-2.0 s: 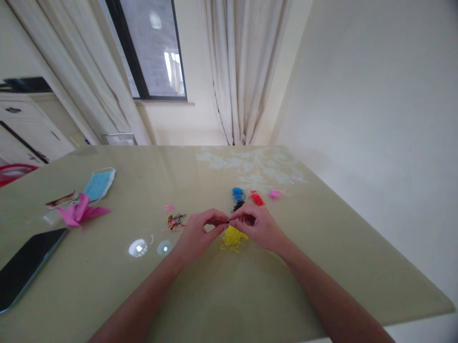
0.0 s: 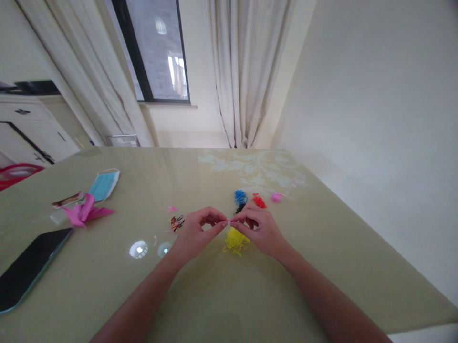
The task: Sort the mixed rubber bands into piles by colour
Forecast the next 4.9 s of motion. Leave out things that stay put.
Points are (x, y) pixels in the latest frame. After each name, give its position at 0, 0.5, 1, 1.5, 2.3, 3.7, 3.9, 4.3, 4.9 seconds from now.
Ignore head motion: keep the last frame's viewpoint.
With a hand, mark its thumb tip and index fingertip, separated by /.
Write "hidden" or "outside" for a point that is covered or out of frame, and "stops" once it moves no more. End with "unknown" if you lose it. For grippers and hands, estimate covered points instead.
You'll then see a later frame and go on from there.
pink rubber band: (229, 222) (234, 219) (261, 210) (270, 217) hidden hidden hidden hidden hidden
black rubber band: hidden hidden hidden hidden (231, 223) (243, 211) hidden hidden hidden
pink rubber band: hidden hidden hidden hidden hidden hidden hidden (216, 210) (230, 222)
left hand: (227, 222)/(226, 222) (224, 220)/(222, 218) (184, 214)/(184, 218) (189, 205)/(191, 207) (229, 222)/(228, 222) (180, 207)/(182, 210) (183, 206)/(184, 209) (215, 211)/(211, 210) (230, 226)/(229, 221)
right hand: (230, 223)/(231, 223) (236, 219)/(236, 221) (262, 210)/(263, 216) (271, 214)/(278, 223) (235, 222)/(234, 224) (244, 210)/(246, 213) (247, 207)/(249, 210) (234, 215)/(235, 214) (231, 221)/(232, 223)

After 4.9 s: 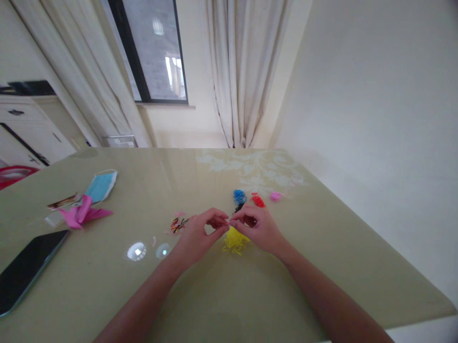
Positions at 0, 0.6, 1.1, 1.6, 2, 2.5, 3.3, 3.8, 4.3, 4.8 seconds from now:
pink rubber band: (229, 222) (266, 201) (265, 210) hidden hidden hidden hidden hidden hidden hidden
black rubber band: hidden hidden (196, 210) (206, 210) (222, 217) (231, 218) (242, 212) hidden hidden hidden
black rubber band: hidden hidden hidden hidden hidden hidden (193, 216) (215, 211) (229, 214) (242, 211)
left hand: (229, 225)/(228, 221) (184, 218)/(186, 221) (192, 210)/(194, 214) (205, 211)/(207, 212) (220, 215)/(219, 213) (230, 222)/(227, 219) (194, 209)/(195, 212) (215, 207)/(214, 208) (223, 216)/(222, 215) (223, 253)/(221, 250)
right hand: (231, 220)/(232, 223) (269, 198)/(268, 203) (265, 207)/(272, 215) (268, 211)/(273, 217) (255, 203)/(261, 211) (234, 218)/(234, 221) (243, 211)/(245, 214) (232, 213)/(233, 216) (236, 213)/(234, 215) (245, 210)/(241, 210)

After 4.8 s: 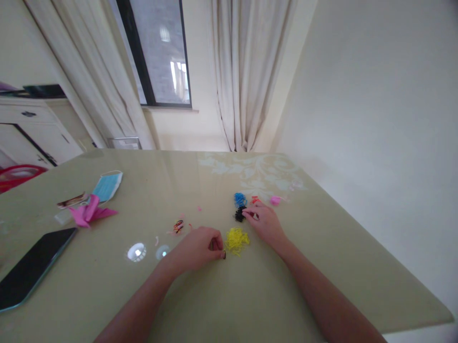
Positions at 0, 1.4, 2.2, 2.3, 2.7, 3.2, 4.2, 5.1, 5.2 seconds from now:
black rubber band: (224, 255) (230, 228) (232, 231) (233, 231) (233, 235) (233, 232) (241, 212) hidden hidden
pink rubber band: (200, 210) (200, 210) (200, 210) (200, 210) (200, 210) (200, 210) (200, 210) (231, 221) (231, 221)
left hand: (223, 254)/(221, 252) (230, 230)/(228, 230) (231, 230)/(230, 232) (231, 230)/(231, 232) (233, 236)/(231, 237) (234, 235)/(231, 237) (198, 212)/(200, 213) (228, 222)/(228, 222) (230, 223)/(229, 222)
right hand: (245, 213)/(242, 213) (231, 226)/(231, 231) (234, 229)/(234, 236) (235, 229)/(235, 236) (236, 232)/(237, 238) (236, 232)/(237, 233) (245, 212)/(242, 214) (230, 221)/(229, 223) (231, 221)/(230, 223)

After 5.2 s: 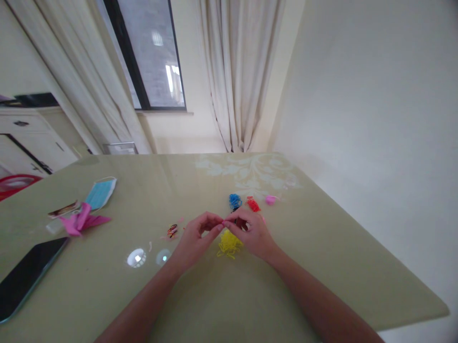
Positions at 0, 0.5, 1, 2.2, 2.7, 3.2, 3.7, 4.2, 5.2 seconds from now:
pink rubber band: (223, 223) (239, 212) (261, 205) hidden hidden hidden hidden hidden hidden
pink rubber band: hidden hidden hidden (222, 225) (253, 210) (266, 221) hidden hidden hidden
black rubber band: hidden hidden hidden hidden hidden hidden (203, 212) (224, 227) (234, 214)
red rubber band: hidden hidden hidden hidden hidden hidden (201, 218) (222, 233) (221, 226)
left hand: (224, 225)/(224, 224) (203, 221)/(204, 221) (177, 223)/(179, 227) (222, 225)/(220, 224) (184, 223)/(184, 220) (182, 219)/(184, 222) (202, 212)/(202, 210) (223, 228)/(224, 224) (221, 223)/(219, 220)
right hand: (225, 223)/(225, 225) (244, 211)/(244, 213) (264, 206)/(264, 207) (225, 230)/(225, 225) (254, 209)/(254, 213) (265, 219)/(271, 224) (246, 209)/(249, 214) (226, 226)/(225, 227) (235, 213)/(236, 217)

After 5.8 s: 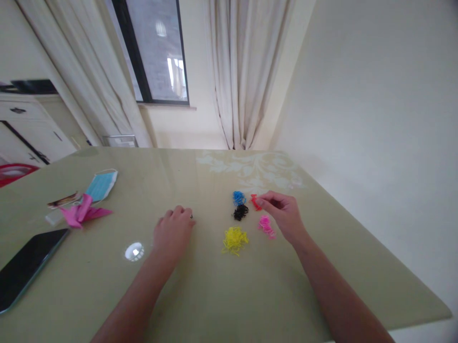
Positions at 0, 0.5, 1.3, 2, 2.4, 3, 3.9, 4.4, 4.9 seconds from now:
yellow rubber band: hidden hidden hidden (189, 212) (217, 214) (240, 216) hidden hidden hidden
red rubber band: hidden hidden hidden hidden hidden hidden (220, 222) (230, 225) (248, 212)
left hand: (194, 219)/(195, 219) (184, 217)/(186, 223) (190, 216)/(191, 219) (187, 211)/(190, 212) (215, 213)/(212, 212) (204, 216)/(207, 215) (221, 216)/(221, 215) (229, 223)/(228, 224) (190, 219)/(192, 220)
right hand: (255, 200)/(254, 204) (261, 196)/(261, 200) (263, 195)/(260, 197) (254, 200)/(250, 200) (242, 210)/(239, 208) (244, 215)/(245, 219) (229, 232)/(231, 227) (232, 226)/(233, 227) (251, 212)/(250, 216)

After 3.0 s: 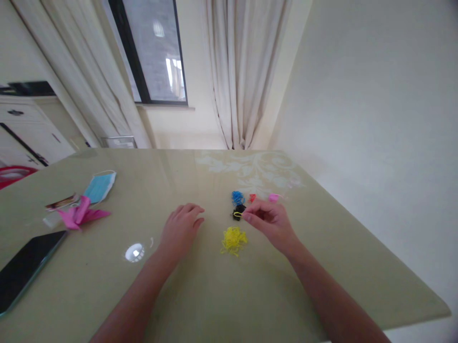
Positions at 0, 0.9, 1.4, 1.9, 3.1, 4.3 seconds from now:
red rubber band: hidden (218, 222) (228, 224) (246, 211) hidden hidden
pink rubber band: hidden hidden (182, 215) hidden (214, 210) (263, 215)
left hand: (203, 216)/(206, 215) (219, 216)/(219, 215) (227, 223)/(226, 224) (189, 219)/(190, 220) (215, 213)/(213, 210) (194, 217)/(197, 216)
right hand: (243, 215)/(243, 219) (227, 232)/(230, 227) (231, 226)/(231, 227) (249, 211)/(249, 216) (235, 209)/(235, 208) (262, 216)/(263, 221)

